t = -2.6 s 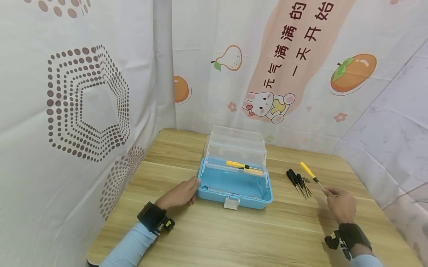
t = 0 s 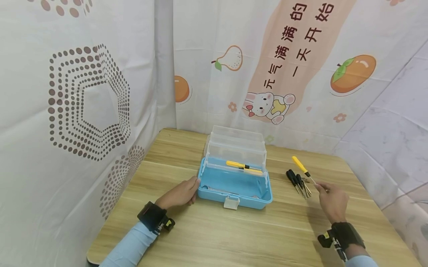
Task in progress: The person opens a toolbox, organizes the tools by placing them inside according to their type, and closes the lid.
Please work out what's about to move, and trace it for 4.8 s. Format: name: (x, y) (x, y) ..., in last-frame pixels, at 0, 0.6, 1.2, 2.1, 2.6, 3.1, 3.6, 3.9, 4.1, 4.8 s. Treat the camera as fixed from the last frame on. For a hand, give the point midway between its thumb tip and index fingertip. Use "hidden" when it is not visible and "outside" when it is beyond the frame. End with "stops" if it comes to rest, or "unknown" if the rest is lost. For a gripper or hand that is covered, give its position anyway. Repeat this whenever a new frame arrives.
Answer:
yellow-handled screwdriver: (304, 170) (302, 168) (300, 167) (294, 165) (291, 164) (289, 164) (286, 163) (284, 162) (283, 163) (277, 161)
right hand: (322, 185) (321, 183) (319, 183) (313, 181) (309, 180) (307, 180) (305, 179) (303, 178) (301, 178) (295, 176)

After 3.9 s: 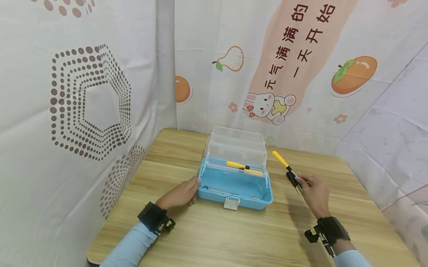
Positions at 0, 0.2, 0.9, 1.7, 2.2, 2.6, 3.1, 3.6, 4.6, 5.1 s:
yellow-handled screwdriver: (285, 163) (283, 163) (278, 162) (273, 162) (269, 161) (265, 160) (261, 160) (257, 160) (249, 162) (242, 167)
right hand: (303, 179) (302, 179) (296, 177) (292, 176) (289, 175) (284, 173) (280, 173) (277, 173) (270, 172) (264, 172)

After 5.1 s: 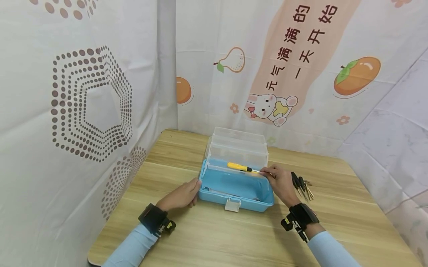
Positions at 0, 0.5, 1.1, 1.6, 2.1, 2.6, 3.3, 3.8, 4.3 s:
yellow-handled screwdriver: (243, 168) (244, 165) (246, 157) stops
long black-handled screwdriver: (298, 184) (298, 184) (298, 184) (298, 184) (298, 183) (302, 182) (302, 174) (300, 171) (297, 167)
right hand: (265, 174) (266, 173) (311, 192) (316, 199) (318, 200) (323, 197) (321, 190) (318, 186) (315, 182)

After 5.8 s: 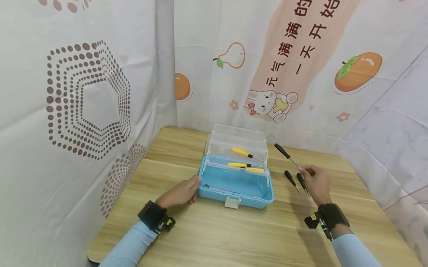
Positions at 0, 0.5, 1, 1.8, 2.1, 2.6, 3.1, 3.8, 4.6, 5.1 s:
long black-handled screwdriver: (288, 156) (286, 156) (283, 155) (280, 153) (278, 153) (275, 151) (270, 149) (264, 147) (255, 144) (249, 146)
right hand: (306, 170) (304, 169) (302, 167) (298, 165) (297, 164) (294, 162) (290, 158) (283, 156) (275, 151) (269, 149)

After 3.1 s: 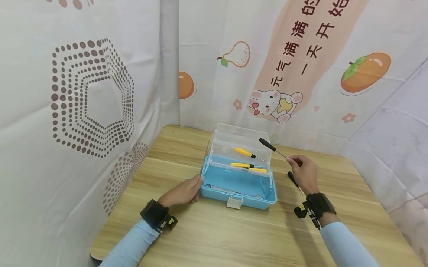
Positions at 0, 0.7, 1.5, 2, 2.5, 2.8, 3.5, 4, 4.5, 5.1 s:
long black-handled screwdriver: (274, 150) (267, 148) (258, 144) (253, 146) stops
right hand: (293, 160) (287, 157) (279, 152) (273, 150) (277, 150) (297, 169) (313, 196) (306, 194) (309, 195) (316, 189)

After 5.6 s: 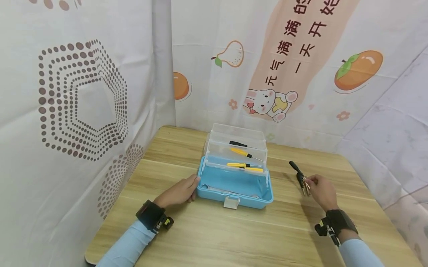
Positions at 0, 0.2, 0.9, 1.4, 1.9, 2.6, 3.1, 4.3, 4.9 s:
short black-handled screwdriver: (298, 169) (298, 168) (296, 163) (293, 159) (290, 157) (287, 155) (283, 153) (275, 148) (271, 147)
right hand: (312, 182) (312, 180) (310, 175) (308, 170) (305, 168) (301, 165) (298, 163) (290, 157) (286, 155)

